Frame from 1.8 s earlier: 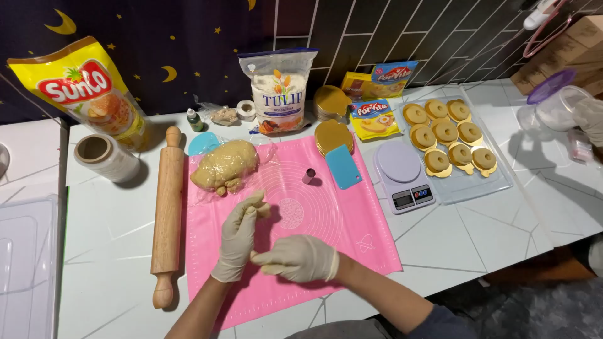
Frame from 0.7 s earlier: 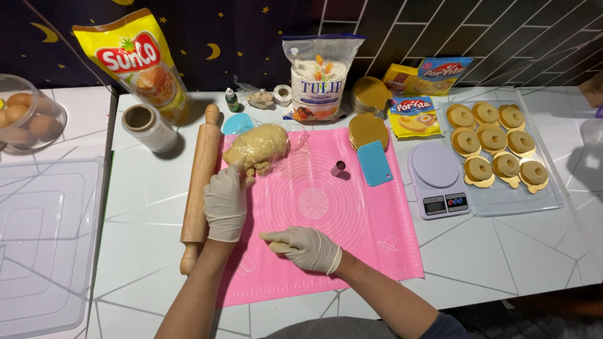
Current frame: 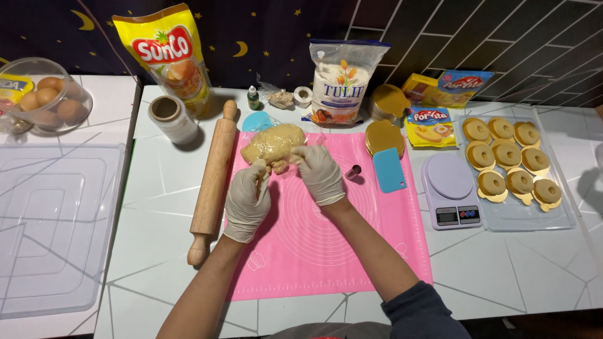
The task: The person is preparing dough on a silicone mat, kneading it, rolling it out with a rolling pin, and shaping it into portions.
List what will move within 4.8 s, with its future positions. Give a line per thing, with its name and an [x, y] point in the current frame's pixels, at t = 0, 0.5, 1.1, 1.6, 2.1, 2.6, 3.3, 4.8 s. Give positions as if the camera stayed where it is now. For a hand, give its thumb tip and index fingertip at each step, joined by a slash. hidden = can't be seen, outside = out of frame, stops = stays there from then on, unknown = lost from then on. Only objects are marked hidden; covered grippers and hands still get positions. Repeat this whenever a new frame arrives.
small ball of dough scraps: [280, 166] [279, 167] [281, 173] [273, 172] [311, 197] [306, 204] [400, 195] [367, 209]
left hand: [265, 173]/[263, 170] [265, 169]/[261, 147] [249, 171]/[240, 146] [248, 176]/[245, 152] [320, 210]/[317, 185] [316, 205]/[307, 197] [289, 188]/[291, 182] [291, 189]/[294, 184]
right hand: [293, 162]/[294, 152] [309, 146]/[312, 141] [275, 171]/[282, 168] [268, 170]/[278, 169] [310, 190]/[309, 185] [297, 217]/[306, 189] [402, 195]/[398, 171] [360, 210]/[351, 204]

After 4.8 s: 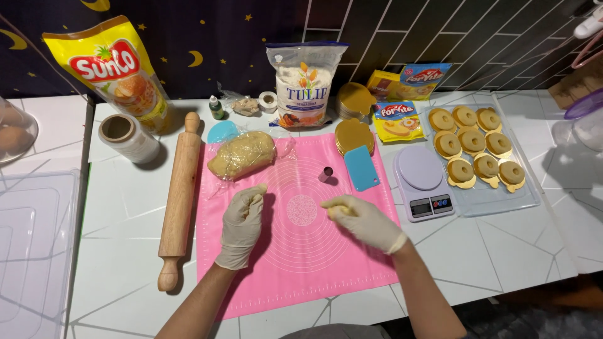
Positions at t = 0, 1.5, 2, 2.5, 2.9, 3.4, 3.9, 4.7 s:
blue plastic dough scraper: [362, 168] [362, 168] [362, 168] [362, 168] [362, 168] [356, 168] [314, 198] [206, 146]
small ball of dough scraps: [337, 212] [302, 206] [358, 182] [421, 162] stops
left hand: [262, 198]/[264, 192] [263, 198]/[265, 193] [262, 199]/[265, 193] [263, 198]/[266, 192] [264, 197]/[266, 191] [236, 190]/[201, 168] [204, 163]/[189, 150] [202, 131]/[202, 132]
right hand: [331, 214]/[322, 208] [293, 221]/[298, 196] [343, 188]/[354, 168] [415, 158]/[426, 154] [374, 167]/[385, 155] [349, 165]/[368, 168] [313, 200]/[322, 198] [227, 171]/[227, 150]

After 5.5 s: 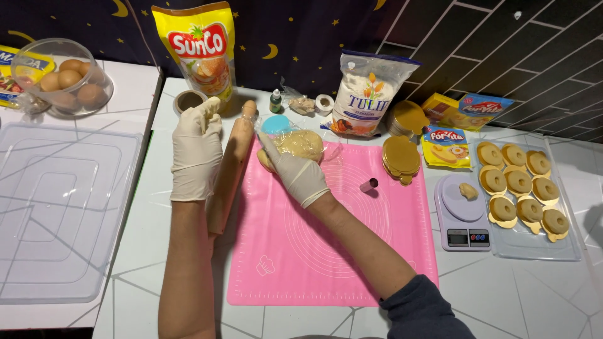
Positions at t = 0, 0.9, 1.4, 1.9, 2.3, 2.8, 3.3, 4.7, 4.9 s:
blue plastic dough scraper: hidden hidden [289, 159] [298, 156] [305, 168] [310, 168] [359, 160] [432, 189] [431, 189]
elongated strip of dough: hidden hidden [271, 162] [271, 162] [274, 160] [262, 147] [324, 195] [329, 203] [329, 203]
left hand: [219, 116]/[219, 100] [246, 163]/[227, 141] [252, 135]/[245, 131] [279, 174]/[266, 156] [283, 173]/[265, 160] [261, 157]/[256, 151] [319, 207]/[328, 186] [256, 180]/[256, 181] [255, 164]/[256, 166]
right hand: [275, 164]/[268, 135] [281, 167]/[278, 136] [289, 175]/[296, 145] [299, 162]/[308, 134] [306, 174]/[315, 147] [307, 178]/[315, 152] [360, 165]/[364, 156] [429, 194]/[428, 187] [429, 194]/[427, 187]

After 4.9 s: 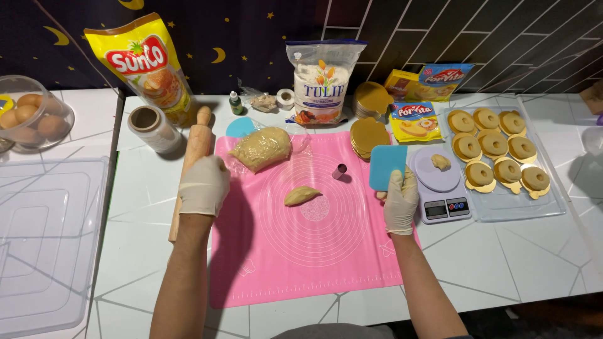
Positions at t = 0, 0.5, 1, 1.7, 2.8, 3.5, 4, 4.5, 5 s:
left hand: [221, 169]/[223, 171] [207, 138]/[208, 134] [197, 126]/[195, 115] [221, 145]/[230, 139] [264, 170]/[242, 139] [253, 158]/[248, 153] [252, 171]/[240, 161] [263, 164]/[253, 161] [266, 134]/[247, 130]

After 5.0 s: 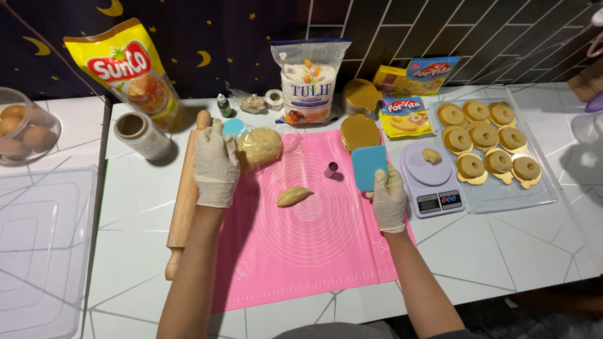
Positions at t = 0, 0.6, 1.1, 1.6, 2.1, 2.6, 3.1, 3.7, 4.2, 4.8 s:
blue plastic dough scraper: [369, 168] [369, 168] [368, 169] [369, 169] [368, 169] [368, 168] [370, 167] [358, 177] stops
elongated strip of dough: [294, 196] [294, 196] [294, 196] [294, 196] [294, 196] [294, 196] [294, 196] [296, 195] [304, 220] [316, 214]
left hand: [253, 135]/[235, 132] [261, 148]/[251, 149] [273, 169]/[269, 171] [280, 162]/[251, 125] [283, 163]/[281, 130] [288, 157]/[285, 137] [276, 160]/[286, 145] [294, 202]/[286, 185] [321, 230]/[315, 213] [307, 220]/[301, 207]
right hand: [379, 172]/[381, 165] [380, 172]/[381, 164] [378, 173]/[379, 165] [378, 172]/[379, 165] [378, 172]/[378, 165] [377, 172]/[378, 166] [380, 172]/[380, 165] [366, 178]/[373, 166] [298, 223]/[301, 204] [313, 220]/[313, 203]

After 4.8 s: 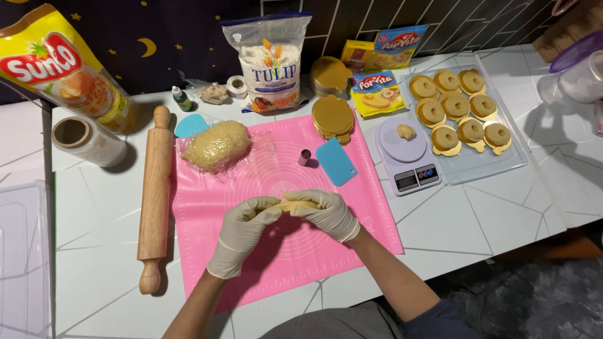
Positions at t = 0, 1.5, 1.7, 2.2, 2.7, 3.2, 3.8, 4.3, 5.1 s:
blue plastic dough scraper: [336, 162] [336, 162] [336, 162] [320, 167] [280, 200] [343, 161] [328, 176] stops
elongated strip of dough: [292, 205] [293, 201] [294, 202] [295, 201] [302, 199] [302, 198] [299, 203] [396, 135] [402, 141]
left hand: [283, 212]/[276, 199] [274, 210]/[275, 207] [276, 217]/[274, 209] [275, 223]/[269, 207] [277, 214]/[273, 206] [253, 200]/[252, 184] [253, 186]/[250, 194] [251, 182]/[252, 195] [256, 197]/[255, 199]
right hand: [289, 211]/[288, 193] [296, 204]/[296, 193] [308, 188]/[310, 177] [324, 172]/[334, 168] [287, 215]/[286, 190] [342, 166]/[355, 147] [293, 207]/[298, 195] [389, 133]/[402, 129] [269, 234]/[266, 227]

